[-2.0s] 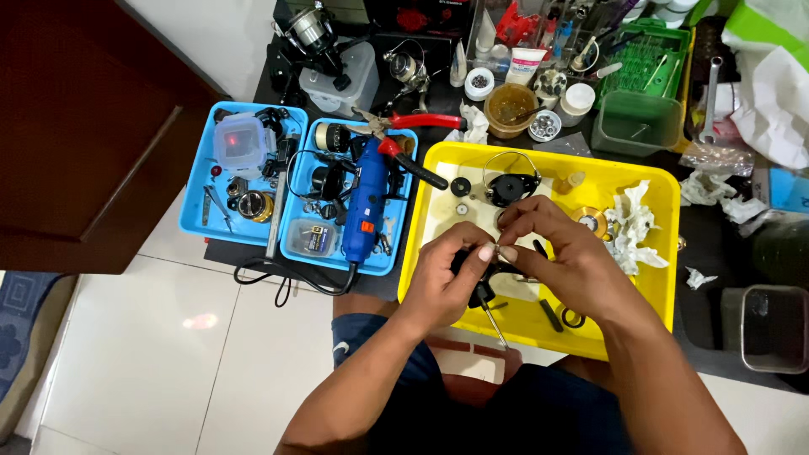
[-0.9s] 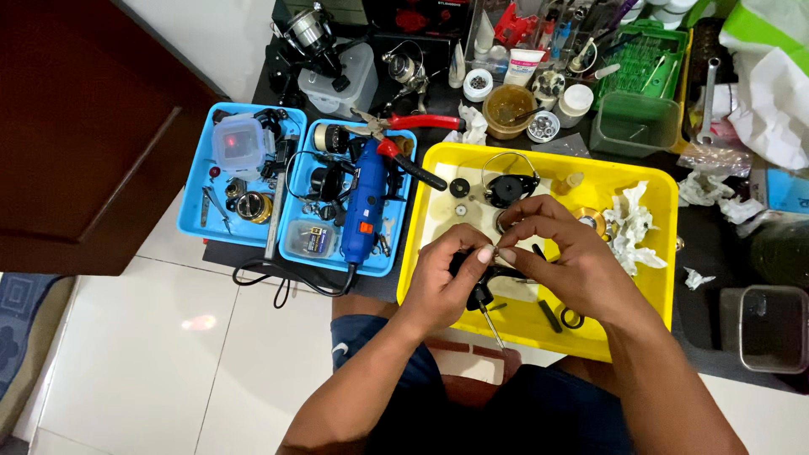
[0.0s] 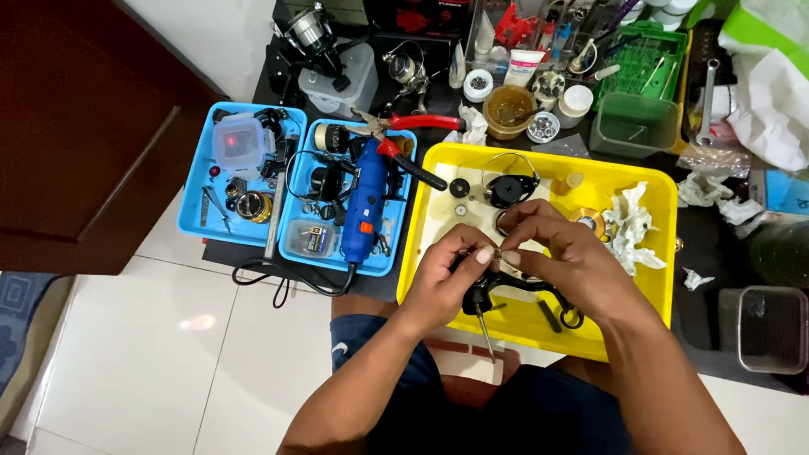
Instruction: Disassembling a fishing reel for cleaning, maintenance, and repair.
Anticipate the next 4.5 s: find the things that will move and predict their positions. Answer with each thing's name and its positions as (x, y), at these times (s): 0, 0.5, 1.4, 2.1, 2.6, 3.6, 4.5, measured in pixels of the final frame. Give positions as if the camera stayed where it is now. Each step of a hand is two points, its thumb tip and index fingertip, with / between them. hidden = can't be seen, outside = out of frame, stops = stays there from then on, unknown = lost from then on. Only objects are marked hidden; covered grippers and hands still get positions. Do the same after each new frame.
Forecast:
right hand: (508, 258)/(502, 251) (503, 250)/(497, 243) (505, 238)/(500, 235) (500, 244)/(497, 247) (503, 238)/(502, 237) (504, 243)/(502, 237) (503, 247)/(501, 243)

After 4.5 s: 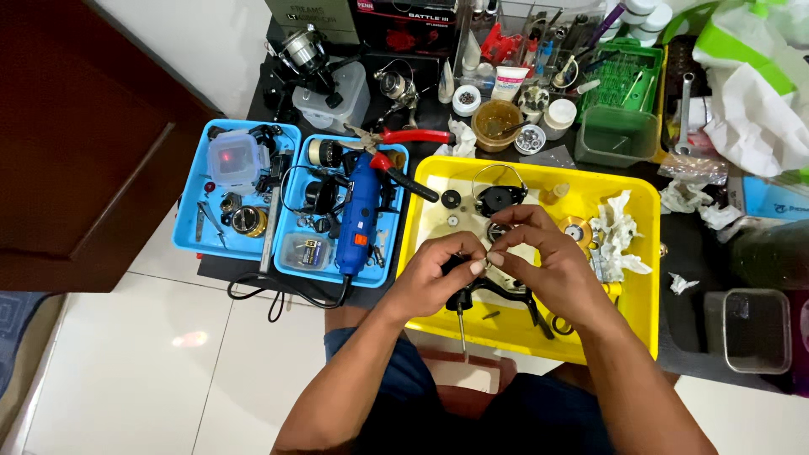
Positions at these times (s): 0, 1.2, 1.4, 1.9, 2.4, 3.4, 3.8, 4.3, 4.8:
black fishing reel body: (460, 283) (459, 284) (459, 284) (461, 284) (466, 287) (463, 282) (434, 271) (428, 267) (441, 248)
left hand: (484, 259)/(480, 267) (486, 263)/(483, 269) (485, 264)/(483, 270) (491, 264)/(487, 270) (496, 266)/(490, 274) (485, 260)/(483, 262) (431, 233)/(441, 241) (416, 227)/(434, 243) (425, 208)/(452, 217)
right hand: (494, 257)/(492, 252) (498, 260)/(496, 256) (496, 264)/(495, 259) (499, 261)/(497, 257) (501, 247)/(501, 261) (501, 255)/(496, 259) (531, 244)/(525, 242) (517, 265)/(520, 259) (536, 242)/(538, 223)

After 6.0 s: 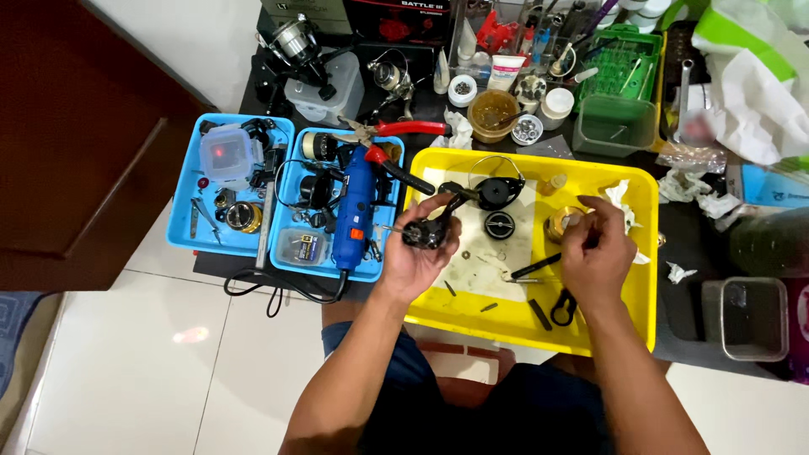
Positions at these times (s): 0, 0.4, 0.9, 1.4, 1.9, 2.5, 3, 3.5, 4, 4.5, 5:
black fishing reel body: (429, 230) (433, 225) (435, 242) (437, 244) (437, 243) (440, 247) (438, 245) (439, 245) (438, 244) stops
yellow-handled screwdriver: hidden hidden (560, 285) (518, 282) (512, 280) (510, 280) (508, 276) stops
left hand: (413, 201)/(450, 198) (405, 201)/(451, 193) (427, 218)/(443, 218) (436, 221)/(443, 223) (439, 225)/(445, 228) (450, 233)/(452, 237) (446, 228)/(450, 219) (449, 229)/(452, 227) (450, 228)/(450, 230) (444, 223)/(445, 228) (434, 216)/(440, 230)
right hand: (584, 218)/(587, 200) (557, 274)/(553, 261) (564, 295)/(570, 280) (521, 297)/(524, 275) (518, 296)/(517, 276) (518, 288)/(505, 281) (514, 282)/(498, 266) (514, 278)/(518, 279) (515, 277)/(530, 276) (509, 280)/(514, 260) (517, 290)/(526, 273)

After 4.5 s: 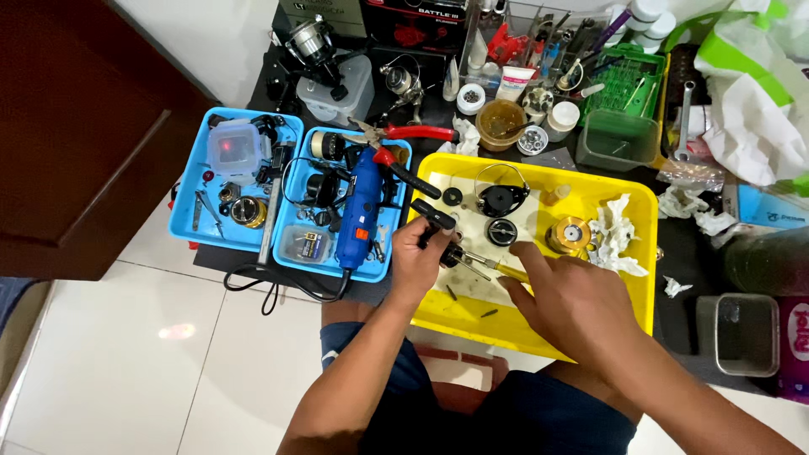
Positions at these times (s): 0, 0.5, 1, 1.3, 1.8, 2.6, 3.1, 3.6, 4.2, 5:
black fishing reel body: (441, 244) (439, 242) (430, 242) (429, 244) (431, 246) (430, 246) (427, 242) stops
yellow-handled screwdriver: (511, 272) (512, 275) (489, 291) (486, 291) (488, 290) (488, 286) (489, 279) (484, 285) (488, 287) (528, 288)
left hand: (451, 225)/(451, 230) (441, 217)/(447, 231) (431, 223)/(441, 233) (426, 229)/(441, 234) (430, 232)/(443, 237) (446, 230)/(440, 236) (434, 225)/(437, 225) (433, 227)/(436, 232) (429, 224)/(435, 231) (434, 234)/(427, 237)
right hand: (515, 283)/(520, 263) (523, 292)/(532, 277) (488, 302)/(501, 297) (486, 300)/(497, 296) (488, 300)/(501, 300) (485, 295)/(496, 303) (481, 294)/(493, 284) (492, 305)/(500, 297) (482, 296)/(504, 288) (523, 298)/(539, 290)

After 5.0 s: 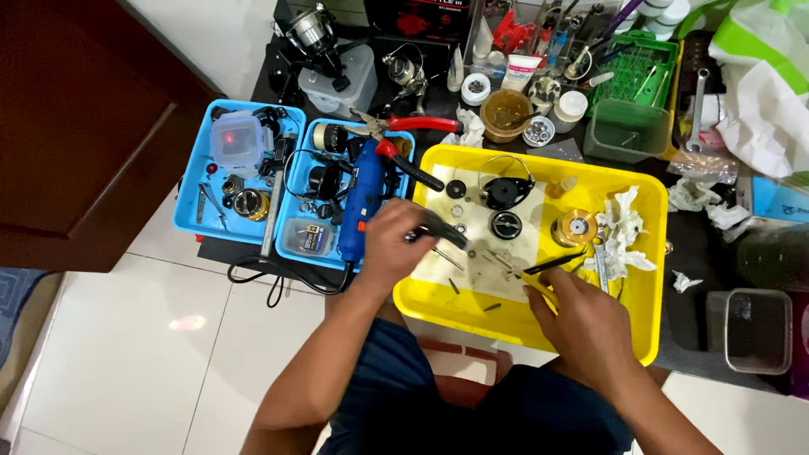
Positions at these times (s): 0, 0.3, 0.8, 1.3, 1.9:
black fishing reel body: (423, 233) (448, 244) (429, 235) (450, 243) (458, 242)
yellow-handled screwdriver: (532, 282) (545, 278) (551, 284) (545, 283) (509, 302)
left hand: (437, 227)/(429, 229) (466, 243)/(452, 237) (433, 203)/(440, 220) (456, 206)/(465, 228) (480, 238)/(466, 234)
right hand: (528, 292)/(544, 284) (545, 290)/(563, 285) (557, 296)/(570, 286) (527, 278)/(535, 261) (484, 299)/(480, 258)

